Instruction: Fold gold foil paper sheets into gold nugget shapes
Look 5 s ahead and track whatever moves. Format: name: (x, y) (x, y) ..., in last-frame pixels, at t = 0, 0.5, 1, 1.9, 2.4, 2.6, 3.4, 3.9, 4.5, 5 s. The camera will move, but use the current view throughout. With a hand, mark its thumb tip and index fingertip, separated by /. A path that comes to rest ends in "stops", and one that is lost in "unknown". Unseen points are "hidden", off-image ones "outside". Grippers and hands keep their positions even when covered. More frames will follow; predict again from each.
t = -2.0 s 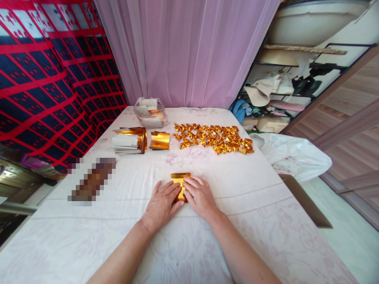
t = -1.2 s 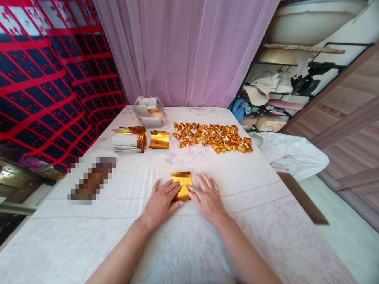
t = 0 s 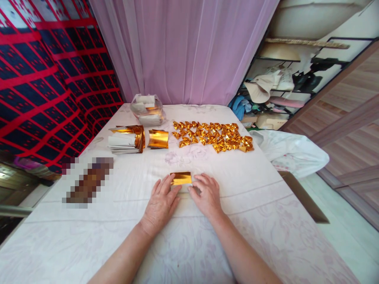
left hand: (176, 197)/(181, 188) (186, 207)/(187, 193) stops
right hand: (191, 186)/(190, 188) (191, 185)/(191, 187) (191, 184)/(191, 187) (191, 184)/(191, 187) (191, 184)/(193, 185) (191, 184)/(193, 181) (192, 184)/(191, 183) (192, 185)/(191, 183) (193, 189)/(191, 184) (197, 183)/(192, 179)

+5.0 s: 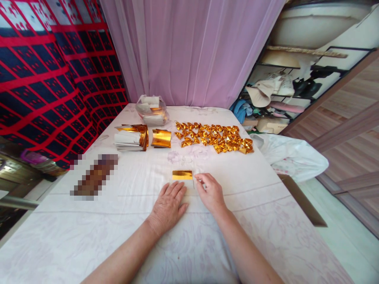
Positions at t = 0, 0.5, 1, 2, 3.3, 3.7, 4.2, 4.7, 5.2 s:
left hand: (187, 203)/(186, 189) (186, 204)/(188, 189) (179, 205)/(181, 190) (174, 204)/(176, 191) (174, 195)/(174, 193) (172, 189)/(174, 188) (173, 189)/(175, 178) (168, 191)/(177, 184) (175, 192)/(176, 184)
right hand: (198, 181)/(193, 178) (192, 185)/(191, 187) (193, 184)/(192, 188) (180, 187)/(183, 190) (193, 186)/(191, 180) (192, 184)/(190, 182) (193, 185)/(190, 186) (196, 193)/(189, 193) (199, 187)/(192, 186)

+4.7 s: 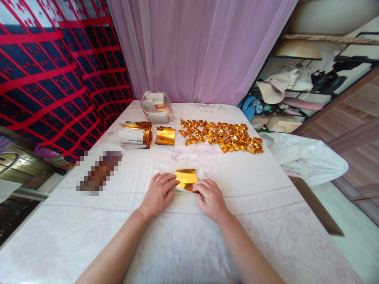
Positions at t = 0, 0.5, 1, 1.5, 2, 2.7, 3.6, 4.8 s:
left hand: (170, 190)/(180, 183) (177, 191)/(179, 183) (177, 193)/(179, 183) (178, 192)/(182, 188) (179, 192)/(182, 187) (178, 193)/(182, 187) (188, 188)/(189, 185) (181, 189)/(187, 184)
right hand: (199, 193)/(192, 193) (203, 188)/(195, 186) (199, 182)/(195, 178) (201, 182)/(197, 171) (199, 182)/(195, 173) (200, 183)/(194, 169) (194, 184)/(195, 166) (197, 182)/(196, 186)

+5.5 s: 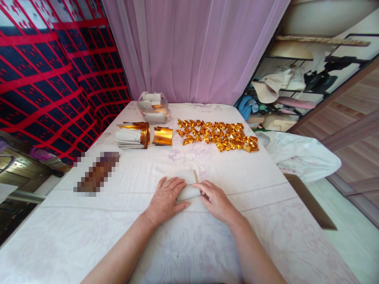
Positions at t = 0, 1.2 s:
left hand: (187, 204)/(186, 186) (180, 193)/(181, 193)
right hand: (205, 197)/(190, 187) (194, 194)/(190, 191)

